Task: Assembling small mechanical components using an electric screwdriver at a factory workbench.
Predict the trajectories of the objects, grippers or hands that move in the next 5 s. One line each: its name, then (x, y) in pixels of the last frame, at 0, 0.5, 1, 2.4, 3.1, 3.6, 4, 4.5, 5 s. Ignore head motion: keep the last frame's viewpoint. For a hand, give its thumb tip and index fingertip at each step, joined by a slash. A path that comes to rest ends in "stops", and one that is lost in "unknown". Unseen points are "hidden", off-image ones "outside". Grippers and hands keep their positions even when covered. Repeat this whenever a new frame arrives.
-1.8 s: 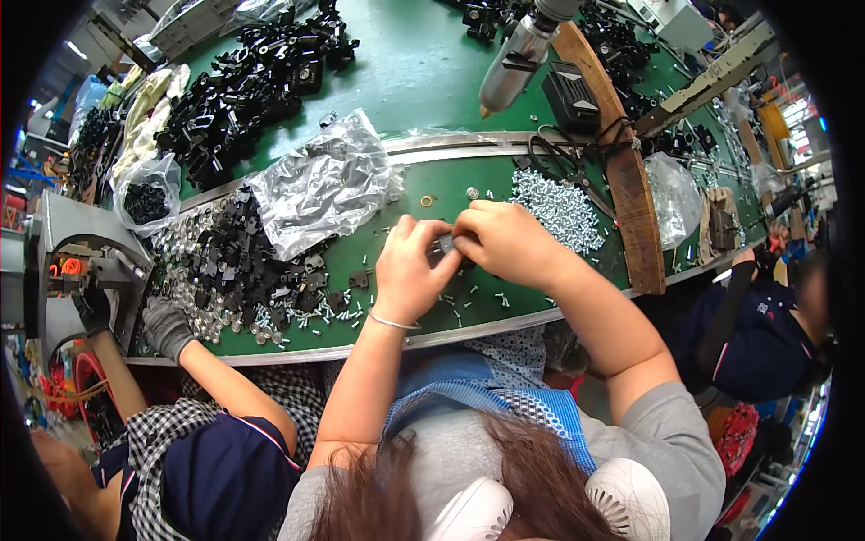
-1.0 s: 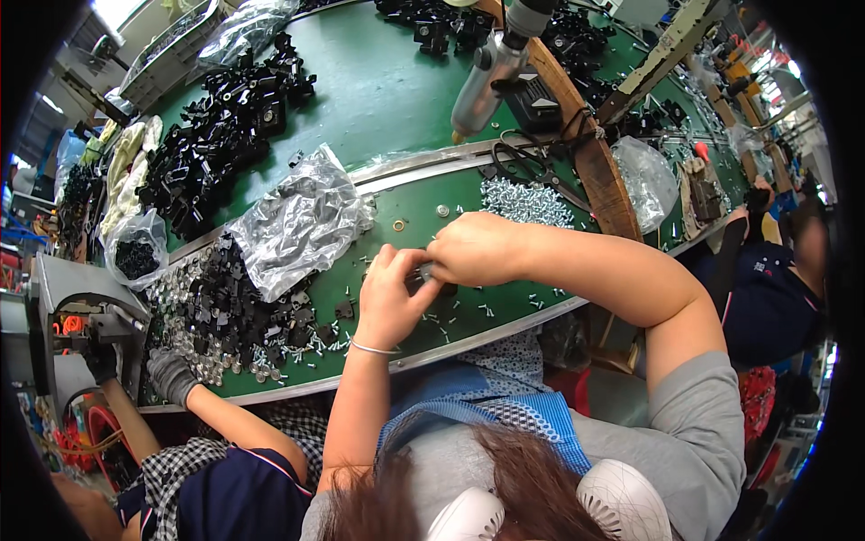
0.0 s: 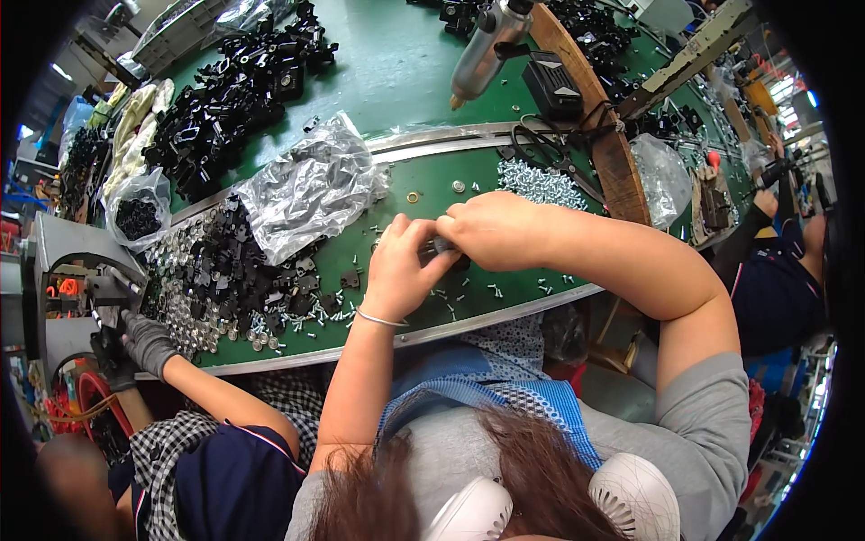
black plastic housing: (442, 250) (440, 249) (450, 250) (454, 244) (435, 236) (437, 236) (434, 237) stops
left hand: (451, 255)/(438, 234) (451, 253)/(439, 234) (450, 252)/(438, 233) (459, 248)/(443, 230) (444, 239)/(428, 223) stops
right hand: (463, 251)/(467, 240) (459, 246)/(467, 235) (576, 242)/(577, 238) (469, 241)/(469, 238) (447, 225)/(446, 222) (451, 223)/(449, 220) (445, 226)/(445, 223) (442, 228)/(441, 225) (442, 226)/(437, 223)

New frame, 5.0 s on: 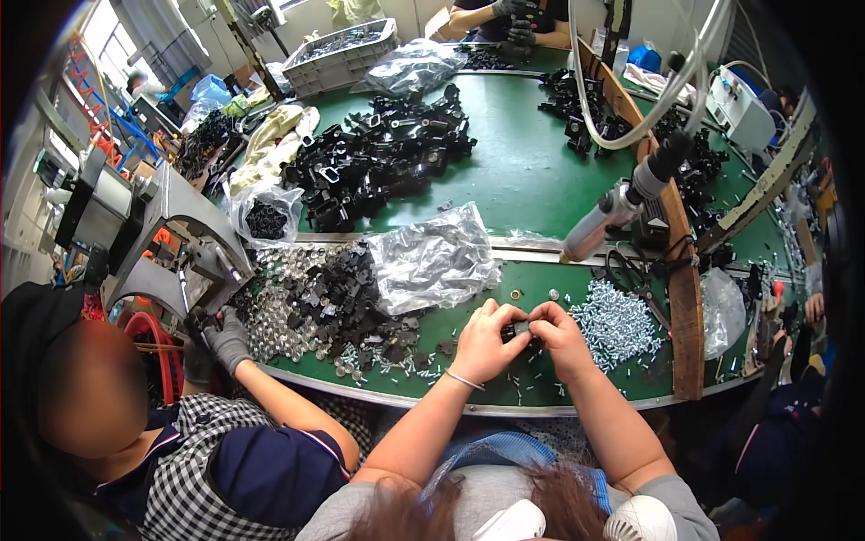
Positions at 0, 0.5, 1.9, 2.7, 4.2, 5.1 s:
silver electric screwdriver: (615, 210) (615, 210) (592, 252) (587, 254) (681, 261) (649, 237)
black plastic housing: (519, 330) (511, 334) (521, 336) (520, 333) (582, 177) hidden
left hand: (526, 335)/(521, 321) (522, 340)/(514, 325) (523, 337)/(515, 321) (523, 336)/(514, 321) (526, 166)/(537, 163) (473, 236)/(455, 208)
right hand: (532, 326)/(529, 323) (524, 329)/(524, 323) (533, 276)/(550, 234) (532, 284)/(547, 243) (616, 286)/(633, 252) (564, 316)/(601, 274)

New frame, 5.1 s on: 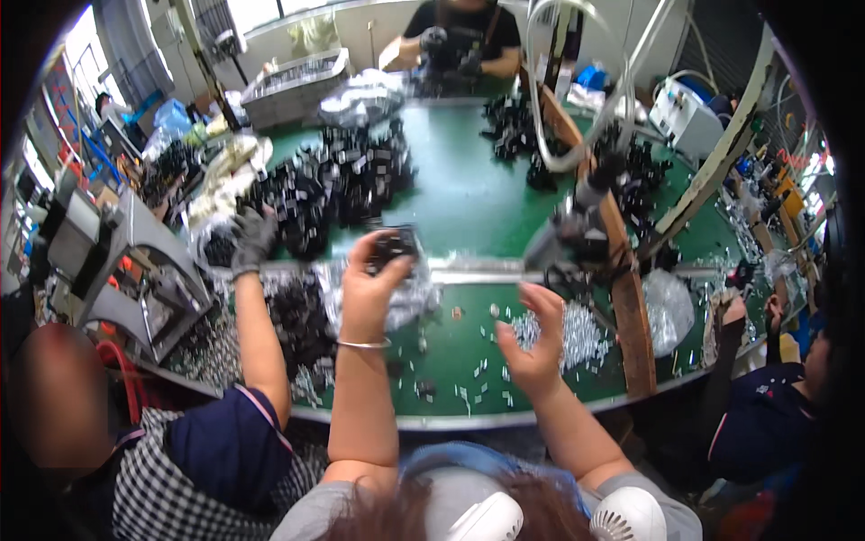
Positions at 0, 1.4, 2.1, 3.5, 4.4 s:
black plastic housing: (391, 250) (442, 363) (442, 363) (429, 355) (450, 354)
small flat black cover plate: hidden hidden hidden (397, 351) (432, 347)
left hand: (406, 258)/(389, 233) (396, 372)/(385, 354) (448, 395)/(454, 379) (395, 359)/(389, 344) (423, 358)/(417, 341)
right hand: (499, 325)/(528, 282) (504, 335)/(503, 326) (444, 387)/(429, 396) (435, 374)/(437, 355) (461, 368)/(448, 328)

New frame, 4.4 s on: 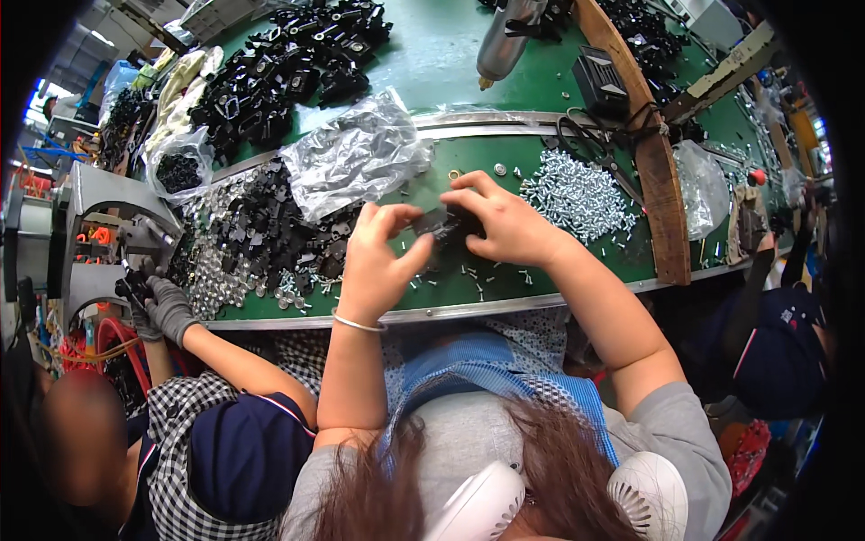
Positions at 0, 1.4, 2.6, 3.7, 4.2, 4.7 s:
small flat black cover plate: (430, 222) (429, 199) (450, 215) (451, 223) hidden hidden
left hand: (420, 236)/(411, 216) (433, 210)/(425, 193) (450, 225)/(445, 205) (452, 238)/(446, 214) (460, 236)/(452, 219) (464, 237)/(453, 221)
right hand: (467, 245)/(448, 197) (468, 187)/(467, 173) (501, 207)/(505, 207) (479, 217)/(472, 218) stops

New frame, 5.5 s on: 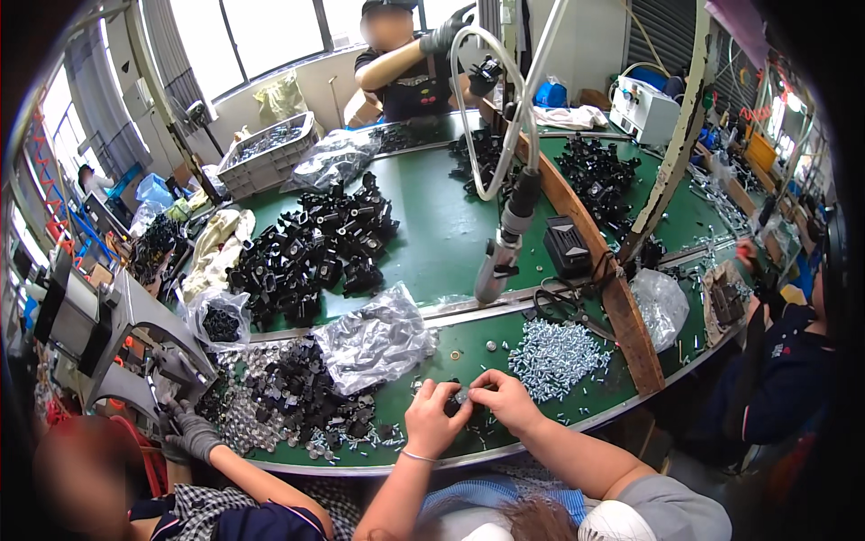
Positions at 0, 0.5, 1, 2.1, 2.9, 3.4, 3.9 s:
silver electric screwdriver: (503, 254) (503, 254) (503, 254) (531, 258) (505, 292) (530, 309) (526, 312)
right hand: (471, 394)/(470, 392) (469, 389)/(466, 387) (470, 388)/(466, 384) (496, 302)/(515, 263) (462, 345)/(471, 298) (476, 356)/(484, 304) (478, 356)/(486, 308)

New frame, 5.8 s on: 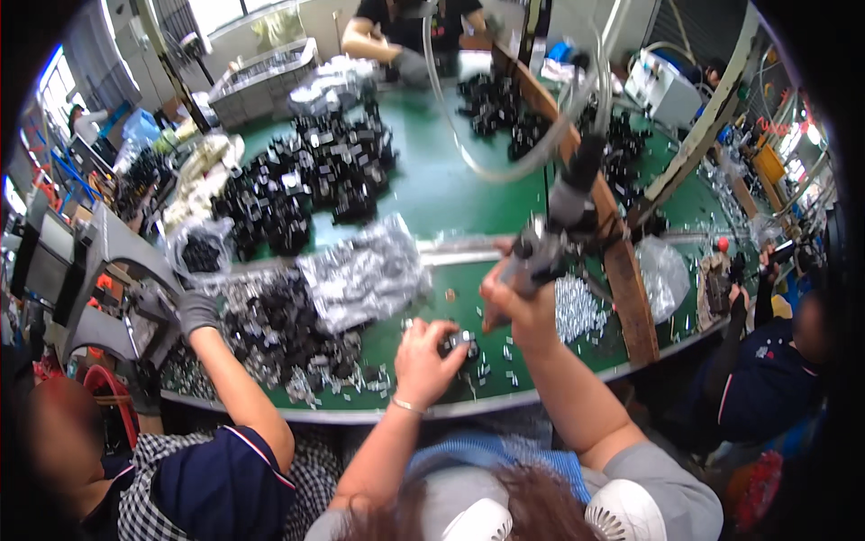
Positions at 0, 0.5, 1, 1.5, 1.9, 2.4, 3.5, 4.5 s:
silver electric screwdriver: (538, 253) (508, 235) (503, 237) (509, 244) (517, 247) (526, 253) (501, 252) (565, 235)
black plastic housing: (461, 345) (463, 341) (463, 340) (463, 340) (463, 340) (464, 340) (463, 344) (441, 324)
left hand: (464, 345)/(453, 332) (463, 340)/(452, 327) (464, 342)/(453, 326) (464, 341)/(454, 327) (465, 342)/(454, 327) (466, 341)/(455, 325) (465, 344)/(457, 327) (440, 326)/(432, 314)
right hand: (486, 289)/(495, 247) (460, 271)/(467, 238) (456, 273)/(465, 242) (459, 278)/(467, 246) (466, 279)/(474, 257) (473, 284)/(481, 253) (459, 295)/(459, 264) (510, 273)/(512, 222)

